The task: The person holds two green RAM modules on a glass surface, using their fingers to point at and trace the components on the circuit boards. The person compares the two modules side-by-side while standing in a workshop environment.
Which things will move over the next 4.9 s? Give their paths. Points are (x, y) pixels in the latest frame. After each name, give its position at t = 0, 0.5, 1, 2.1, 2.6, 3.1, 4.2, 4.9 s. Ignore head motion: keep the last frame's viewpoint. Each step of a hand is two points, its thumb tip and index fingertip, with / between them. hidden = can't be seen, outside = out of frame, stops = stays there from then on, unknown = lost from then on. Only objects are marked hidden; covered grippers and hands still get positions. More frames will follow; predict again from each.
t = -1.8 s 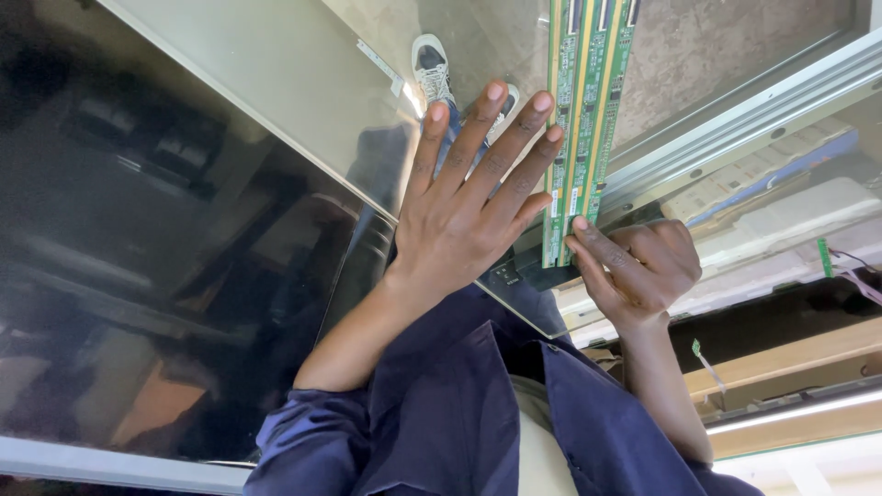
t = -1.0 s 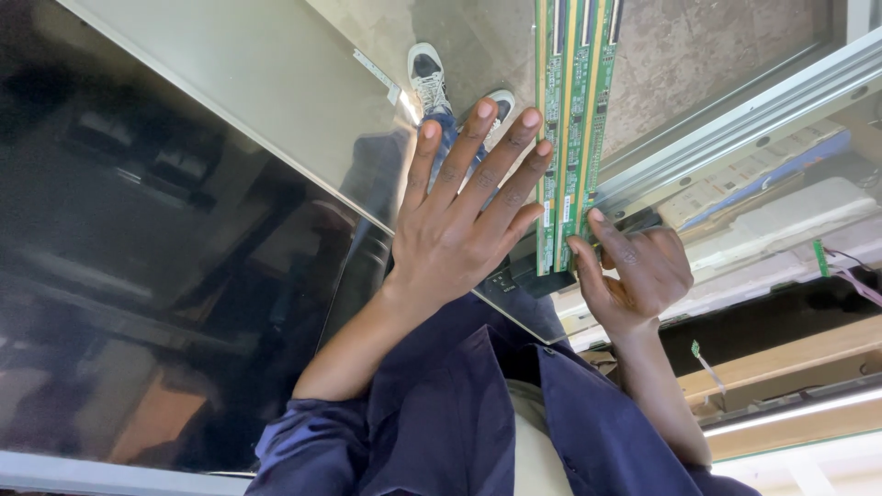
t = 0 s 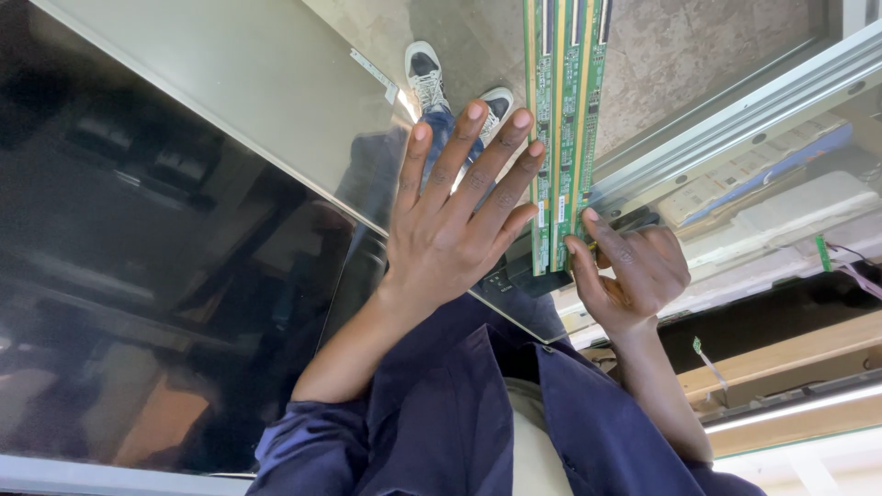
right hand: (568, 235)/(590, 215) (579, 228)/(584, 220) (578, 230)/(582, 219) (573, 236)/(575, 221) (573, 238)/(576, 223) (573, 233)/(574, 223) (574, 229)/(570, 230) (581, 234)/(578, 230)

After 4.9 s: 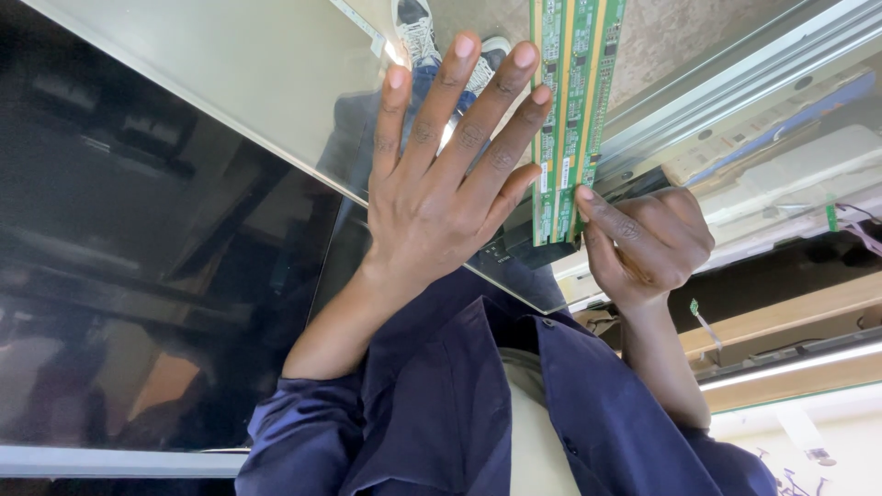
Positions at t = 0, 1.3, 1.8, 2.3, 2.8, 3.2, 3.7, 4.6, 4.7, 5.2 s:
right hand: (589, 198)/(586, 194) (620, 215)/(616, 193) (629, 216)/(615, 196) (615, 218)/(605, 196) stops

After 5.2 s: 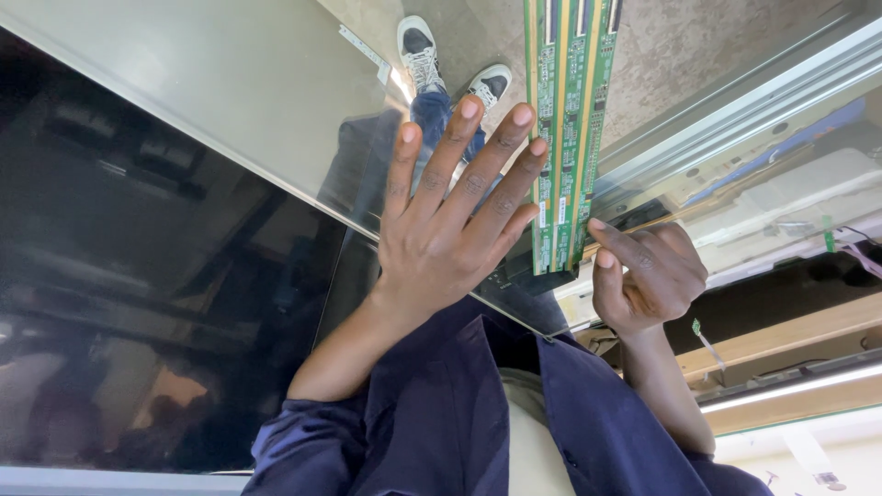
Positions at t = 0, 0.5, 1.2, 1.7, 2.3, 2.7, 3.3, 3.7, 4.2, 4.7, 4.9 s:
long green circuit board strip: (593, 123) (593, 123) (593, 119) (621, 92) (646, 79) (650, 71) (667, 9) outside outside outside outside
right hand: (608, 249)/(597, 226) (608, 248)/(595, 226) (583, 230)/(587, 223) (594, 222)/(601, 218) (611, 218)/(616, 222) (624, 236)/(628, 218) (631, 233)/(627, 216) (627, 231)/(623, 214) (610, 221)/(628, 210) (604, 217)/(619, 209) (605, 215)/(618, 206)

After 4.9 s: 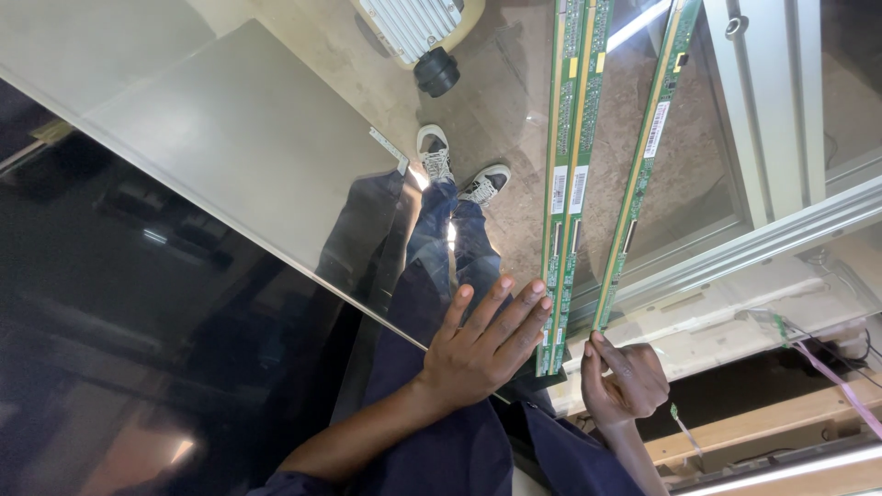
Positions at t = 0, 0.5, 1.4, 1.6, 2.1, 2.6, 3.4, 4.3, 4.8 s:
long green circuit board strip: (644, 172) (643, 170) (653, 138) (653, 136) (648, 136) (648, 136) (645, 135) (635, 191) (634, 208)
right hand: (592, 339)/(601, 335) (593, 340)/(600, 336) (593, 341)/(597, 336) (594, 341)/(598, 336) (594, 339)/(598, 336) (594, 339)/(600, 338) (594, 340)/(599, 340) (595, 345)/(602, 342) (599, 344)/(627, 332)

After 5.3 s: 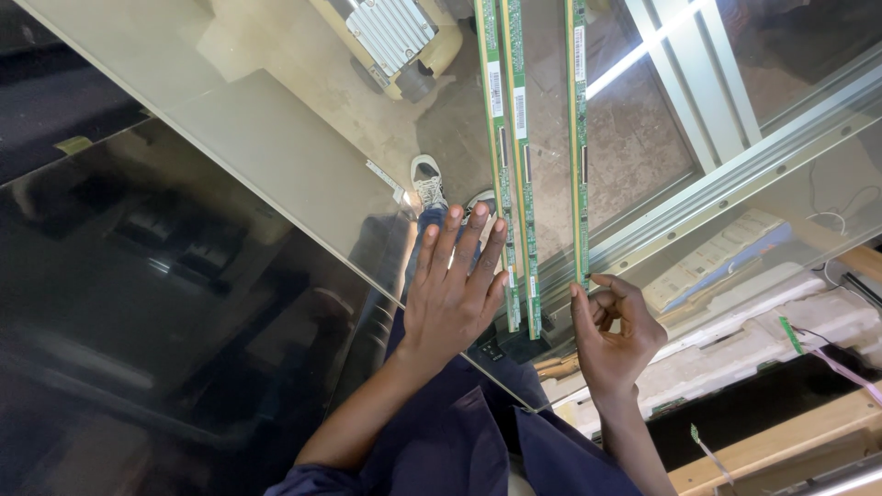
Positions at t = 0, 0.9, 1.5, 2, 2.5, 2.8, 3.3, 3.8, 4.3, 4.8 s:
right hand: (576, 286)/(594, 277) (524, 302)/(542, 276) (568, 285)/(590, 279) (578, 276)/(590, 277) (576, 277)/(586, 285) (575, 278)/(589, 283) stops

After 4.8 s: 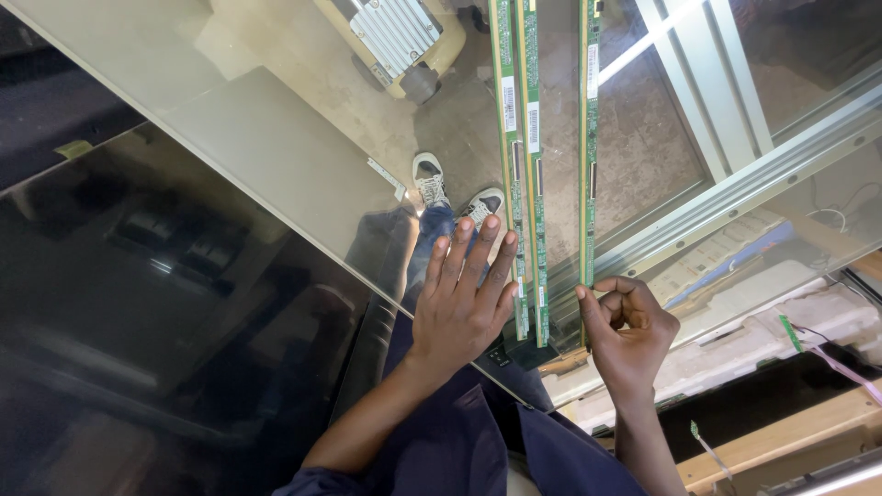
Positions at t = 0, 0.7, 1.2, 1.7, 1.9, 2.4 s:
long green circuit board strip: (590, 152) (588, 151) (570, 147) (557, 141) (569, 140) (605, 133)
right hand: (579, 288)/(594, 288) (582, 289)/(601, 262) (564, 281)/(566, 254) (557, 280)/(558, 252) (562, 281)/(567, 253) (531, 285)/(547, 273)

